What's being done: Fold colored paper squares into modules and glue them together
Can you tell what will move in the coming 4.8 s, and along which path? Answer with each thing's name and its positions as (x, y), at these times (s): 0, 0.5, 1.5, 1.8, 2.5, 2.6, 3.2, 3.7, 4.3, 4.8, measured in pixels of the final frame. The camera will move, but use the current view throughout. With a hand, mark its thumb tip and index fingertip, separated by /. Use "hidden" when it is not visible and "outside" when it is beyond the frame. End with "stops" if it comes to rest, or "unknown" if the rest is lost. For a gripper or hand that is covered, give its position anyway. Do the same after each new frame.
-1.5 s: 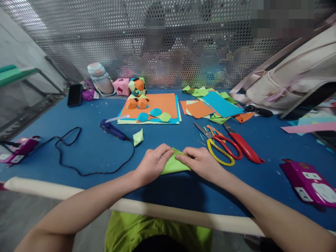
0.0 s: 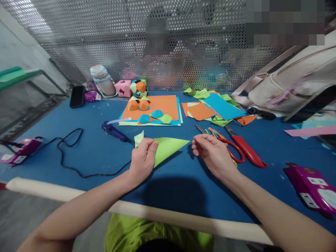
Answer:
lime green paper square: (166, 148) (169, 156) (171, 157) (170, 157) (166, 156) (166, 156) (167, 156) (167, 158) (167, 157) (173, 153)
left hand: (157, 144)/(157, 149) (168, 149)/(166, 155) (163, 149)/(163, 152) (164, 149)/(163, 152) (148, 173)/(153, 170) (149, 175)/(154, 170) (163, 187)/(163, 171) (165, 188)/(162, 173) (167, 186)/(167, 171) (159, 170)/(155, 167)
right hand: (193, 140)/(193, 142) (175, 165)/(167, 164) (161, 197)/(159, 169) (162, 199)/(157, 170) (163, 197)/(157, 170) (164, 198)/(157, 170) (162, 198)/(159, 169) (174, 190)/(182, 168) (175, 181)/(167, 166) (185, 161)/(189, 160)

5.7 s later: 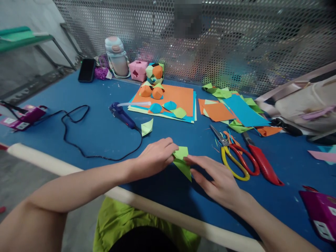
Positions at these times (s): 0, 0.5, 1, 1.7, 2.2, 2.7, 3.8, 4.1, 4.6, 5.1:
lime green paper square: (182, 160) (180, 158) (180, 153) (180, 148) (186, 158) stops
left hand: (171, 154)/(176, 152) (166, 156)/(172, 157) (167, 156)/(163, 157) (173, 151)/(170, 152) (175, 165)/(175, 167) (177, 155)/(171, 157) (179, 155)/(176, 156) (179, 155)/(175, 156) (180, 156)/(177, 150) (186, 165)/(179, 160)
right hand: (194, 169)/(186, 159) (198, 166)/(185, 156) (194, 161)/(189, 160) (195, 155)/(195, 158) (203, 149)/(192, 143) (195, 157)/(189, 156) (195, 158)/(198, 161) (196, 157)/(200, 157) (196, 158)/(198, 156) (197, 159)/(196, 157)

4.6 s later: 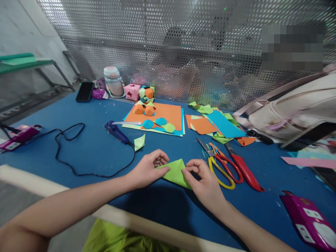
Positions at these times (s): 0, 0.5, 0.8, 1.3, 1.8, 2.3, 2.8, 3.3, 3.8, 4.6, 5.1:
lime green paper square: (176, 172) (176, 171) (177, 170) (179, 167) (172, 157) (177, 158) (176, 156) (175, 156) (173, 167) (171, 167) (169, 167)
left hand: (170, 168)/(168, 163) (176, 177)/(170, 173) (173, 176)/(164, 173) (163, 161)/(162, 159) (167, 169)/(165, 166) (178, 171)/(173, 169) (174, 167)/(170, 163) (171, 159)/(171, 158) (169, 169)/(169, 161) (163, 157)/(171, 155) (163, 157)/(171, 156)
right hand: (184, 169)/(186, 168) (186, 171)/(184, 168) (187, 171)/(183, 166) (190, 169)/(186, 162) (197, 157)/(197, 151) (184, 162)/(189, 171) (206, 146)/(200, 149) (189, 162)/(186, 158) (178, 166)/(182, 153) (179, 163)/(185, 153) (178, 167)/(178, 163)

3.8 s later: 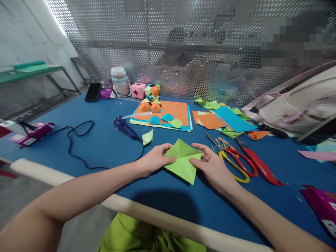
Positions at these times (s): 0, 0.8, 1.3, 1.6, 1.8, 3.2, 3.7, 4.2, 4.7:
lime green paper square: (183, 160) (181, 159) (179, 159) (181, 164) (181, 166) (180, 166) (180, 171) (186, 166) (182, 166)
left hand: (179, 161)/(179, 154) (172, 149)/(181, 147) (173, 150)/(181, 148) (180, 167)/(187, 155) (179, 170)/(186, 157) (178, 156)/(183, 155) (172, 148)/(174, 154) (179, 158)/(180, 156) (177, 148)/(181, 152)
right hand: (189, 158)/(191, 146) (189, 155)/(194, 146) (189, 159)/(188, 156) (190, 162)/(189, 159) (189, 163)/(189, 161) (189, 162)/(186, 162) (189, 163)/(187, 167) (194, 157)/(192, 160) (191, 161)/(187, 157)

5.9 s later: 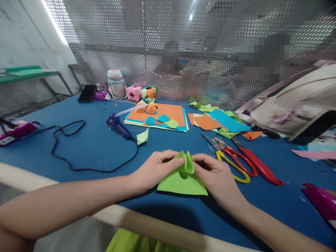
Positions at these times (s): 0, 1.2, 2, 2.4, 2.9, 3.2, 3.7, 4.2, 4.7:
lime green paper square: (183, 176) (182, 182) (180, 178) (178, 175) (179, 176) (178, 179) (180, 180) (179, 184) (180, 183)
left hand: (187, 160)/(187, 169) (187, 165)/(182, 166) (182, 164)/(180, 165) (178, 162)/(176, 162) (179, 164)/(177, 164) (179, 167)/(179, 167) (178, 167)/(179, 168) (173, 174)/(179, 172) (173, 169)/(179, 172)
right hand: (185, 164)/(184, 164) (186, 168)/(186, 167) (185, 165)/(187, 172) (195, 155)/(191, 163) (196, 152)/(194, 155) (183, 166)/(182, 169) (185, 167)/(182, 168) (186, 169)/(179, 171) (187, 171)/(181, 171)

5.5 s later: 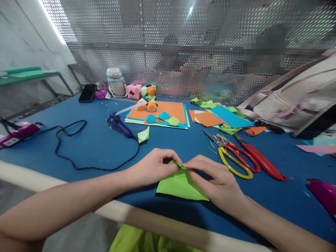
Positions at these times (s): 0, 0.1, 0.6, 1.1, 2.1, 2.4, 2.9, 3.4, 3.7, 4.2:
lime green paper square: (180, 183) (180, 183) (180, 184) (176, 182) (183, 175) (182, 176) stops
left hand: (176, 168)/(182, 171) (176, 167)/(181, 170) (174, 172)/(185, 172) (180, 170)/(182, 173) (182, 165)/(188, 165) (183, 166)/(187, 167) (182, 165)/(185, 167) (178, 165)/(184, 166) stops
right hand: (191, 171)/(182, 170) (191, 171)/(183, 171) (193, 175)/(183, 177) (191, 181)/(179, 176) (192, 167)/(188, 169) (192, 167)/(187, 170) (192, 167)/(186, 170) (190, 167)/(185, 169) (192, 169)/(185, 168) (187, 166)/(185, 173)

